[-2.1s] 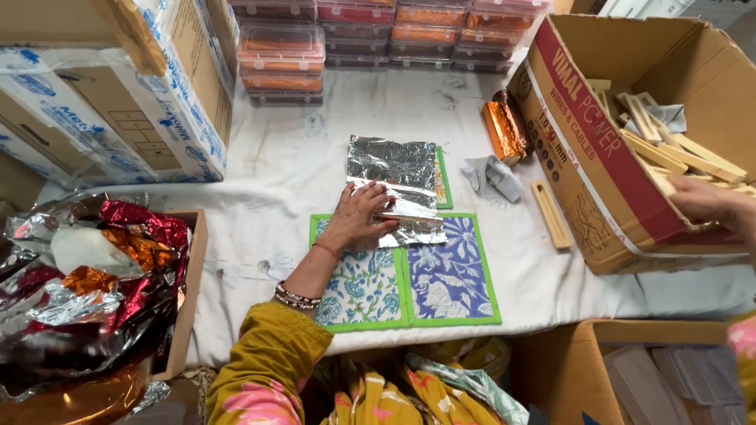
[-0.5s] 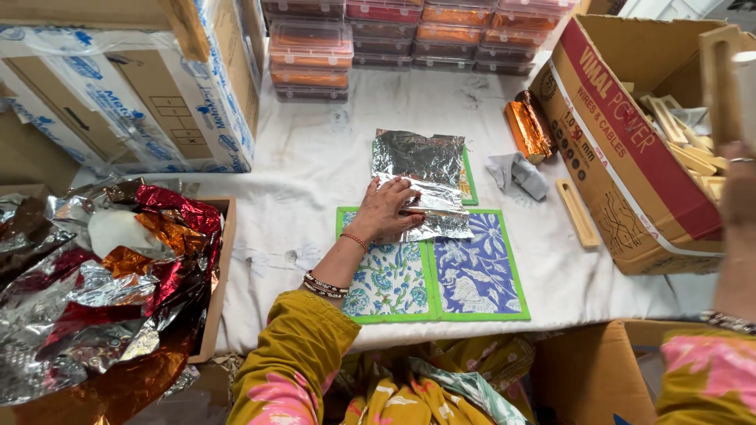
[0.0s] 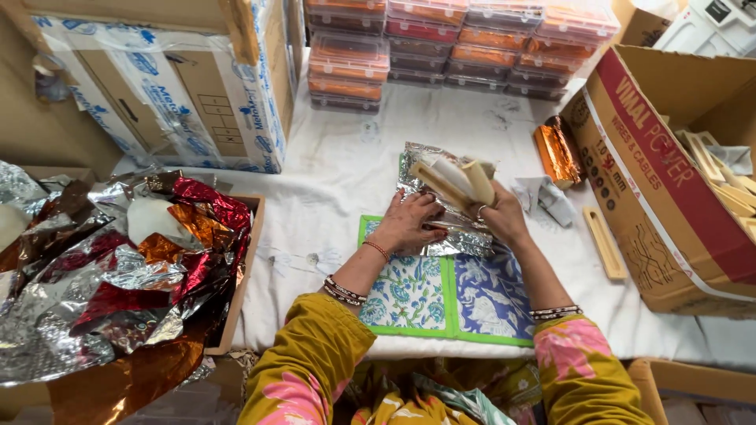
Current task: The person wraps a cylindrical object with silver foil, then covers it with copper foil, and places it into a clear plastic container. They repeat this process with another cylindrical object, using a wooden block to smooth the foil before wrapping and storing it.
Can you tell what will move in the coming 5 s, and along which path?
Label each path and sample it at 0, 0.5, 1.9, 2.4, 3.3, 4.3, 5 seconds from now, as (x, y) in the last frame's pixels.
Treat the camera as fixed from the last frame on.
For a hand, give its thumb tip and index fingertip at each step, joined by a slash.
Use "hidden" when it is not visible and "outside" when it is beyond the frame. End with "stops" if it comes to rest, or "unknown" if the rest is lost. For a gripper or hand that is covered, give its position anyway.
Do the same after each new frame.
silver and copper foil sheet: (446, 203) (445, 219) (442, 220) (445, 207) (439, 206) (443, 200) (442, 198)
wooden block with white roll: (454, 184) (453, 195) (445, 205) (451, 190) (443, 195) (445, 206) (441, 205)
left hand: (446, 236)/(441, 211) (437, 198)/(433, 177) (431, 212)/(433, 192) (429, 206)/(430, 188) (424, 207)/(421, 171) (433, 216)/(433, 181) (430, 219)/(433, 182)
right hand: (471, 207)/(477, 189) (474, 218)/(470, 198) (456, 219)/(452, 197) (466, 198)/(471, 188) (450, 210)/(453, 191) (463, 211)/(461, 198) (455, 210)/(451, 203)

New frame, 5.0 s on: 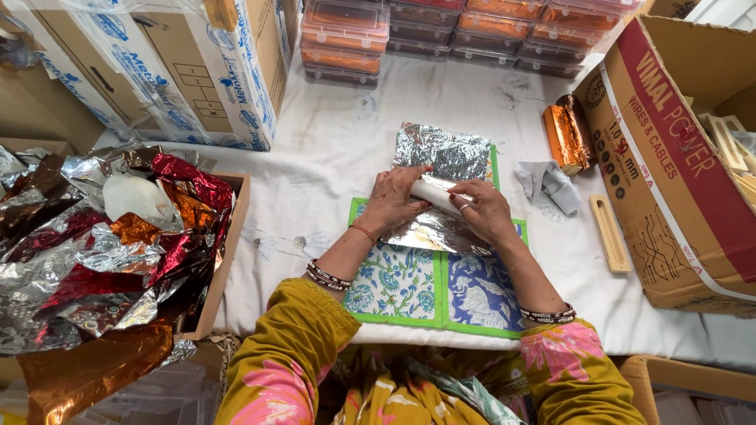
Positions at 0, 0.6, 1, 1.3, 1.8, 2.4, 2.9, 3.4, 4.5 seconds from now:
silver and copper foil sheet: (441, 187) (441, 189) (442, 193) (428, 181) stops
wooden block with white roll: (439, 194) (450, 182) (507, 165) (499, 161) (436, 202) (444, 206) (434, 198) (443, 193) (440, 190)
crumpled grey cloth: (547, 187) (547, 187) (547, 187) (547, 187) (547, 187) (547, 185) (449, 174) (491, 177) (470, 171)
left hand: (428, 208)/(432, 169) (430, 205)/(429, 158) (439, 234)/(443, 203) (437, 209)/(430, 177) (436, 201)/(434, 182) (432, 219)/(434, 194) (424, 207)/(433, 154) (427, 208)/(431, 153) (429, 201)/(435, 166)
right hand: (454, 199)/(451, 191) (457, 204)/(464, 180) (491, 172)/(508, 160) (480, 175)/(497, 164) (443, 218)/(439, 193) (524, 187)/(534, 176) (434, 205)/(438, 185) (500, 177)/(496, 171) (471, 198)/(458, 180)

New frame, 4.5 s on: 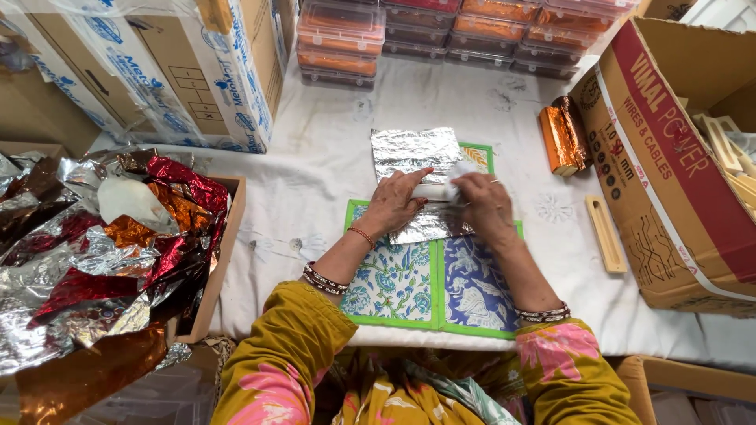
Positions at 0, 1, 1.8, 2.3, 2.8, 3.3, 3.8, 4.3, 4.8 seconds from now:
silver and copper foil sheet: (422, 179) (421, 179) (434, 167) (432, 172) (433, 167) (432, 166) (435, 150) stops
wooden block with white roll: (437, 191) (451, 177) (431, 192) (453, 175) (428, 202) (432, 197) (436, 193) hidden hidden
crumpled grey cloth: (467, 172) (535, 180) stops
left hand: (426, 203)/(432, 168) (432, 215)/(416, 193) (418, 180)/(414, 166) (426, 205)/(427, 186) (412, 164)/(414, 155) (423, 217)/(430, 192) (426, 204)/(425, 197) (421, 187)/(419, 183) (425, 182)/(430, 176)
right hand: (468, 200)/(455, 182) (466, 196)/(469, 173) (448, 204)/(443, 184) (466, 192)/(471, 172) (445, 214)/(439, 192) (446, 210)/(443, 187) (448, 200)/(443, 182) (451, 198)/(448, 185) (453, 190)/(452, 182)

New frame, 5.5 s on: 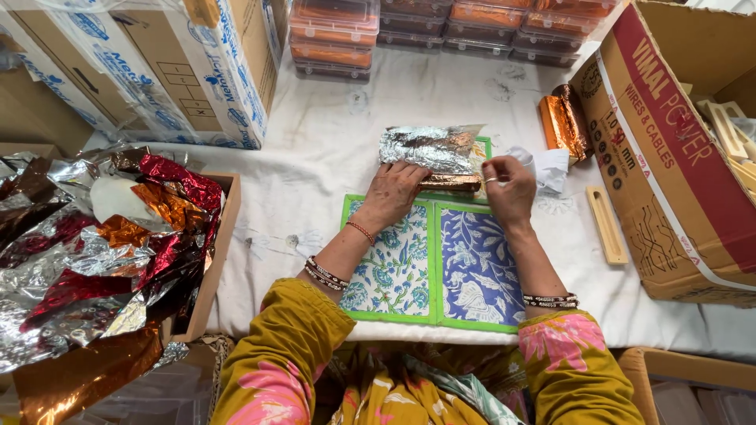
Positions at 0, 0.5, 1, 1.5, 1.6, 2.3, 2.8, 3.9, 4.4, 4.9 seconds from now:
silver and copper foil sheet: (432, 159) (431, 158) (432, 164) (433, 164) (434, 166) (435, 170) (437, 164) (435, 172) (434, 171) (435, 178)
left hand: (416, 185)/(426, 172) (414, 189)/(426, 169) (414, 187)/(425, 168) (412, 185)/(419, 169) (410, 184)/(419, 169) (410, 181)/(414, 163) stops
right hand: (484, 166)/(484, 166) (480, 169)/(476, 161) (483, 163)/(486, 160) (457, 190)/(453, 172) (459, 188)/(452, 172) (466, 188)/(465, 167) (462, 188)/(456, 175) (462, 183)/(458, 175) (460, 185)/(462, 166) (465, 184)/(459, 174)

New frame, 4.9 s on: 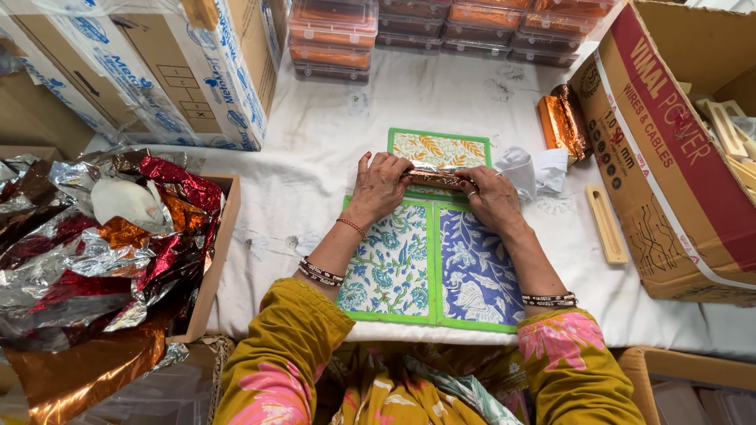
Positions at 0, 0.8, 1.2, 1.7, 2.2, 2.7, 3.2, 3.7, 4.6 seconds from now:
left hand: (409, 179)/(410, 169) (411, 187)/(409, 162) (409, 183)/(410, 163) (409, 187)/(409, 164) (409, 180)/(410, 165) (411, 189)/(413, 167) (411, 187)/(413, 163) (419, 185)/(412, 142) (408, 181)/(414, 170)
right hand: (464, 184)/(458, 174) (464, 182)/(463, 174) (458, 191)/(460, 170) (463, 184)/(465, 175) (462, 194)/(464, 170) (467, 188)/(464, 169) (467, 186)/(461, 167) (466, 185)/(459, 169) (541, 214)/(541, 205)

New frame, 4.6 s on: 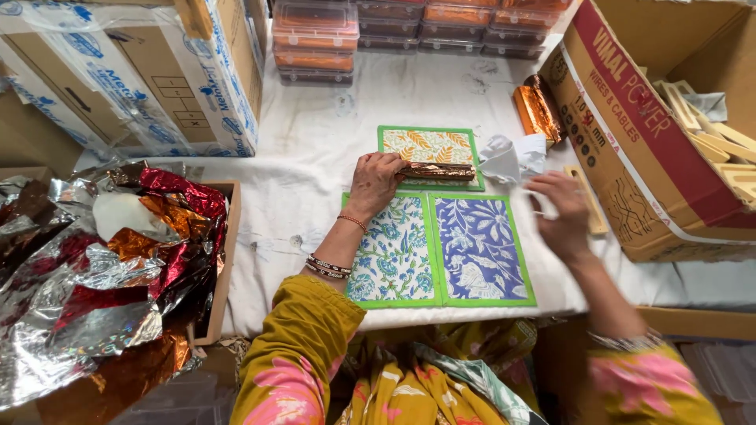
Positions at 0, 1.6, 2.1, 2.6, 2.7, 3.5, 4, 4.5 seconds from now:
silver and copper foil sheet: (430, 172) (440, 172) (442, 173) (440, 173) (442, 173) (441, 173) (397, 120) (403, 110)
clear plastic container: hidden hidden hidden (676, 210) (619, 199) (484, 153) (505, 124) (439, 167)
left hand: (402, 176)/(406, 165) (409, 176)/(413, 163) (414, 177)/(416, 163) (411, 176)/(416, 162) (410, 176)/(416, 161) (418, 181)/(418, 165) (382, 142)/(373, 135) (388, 141)/(381, 134)

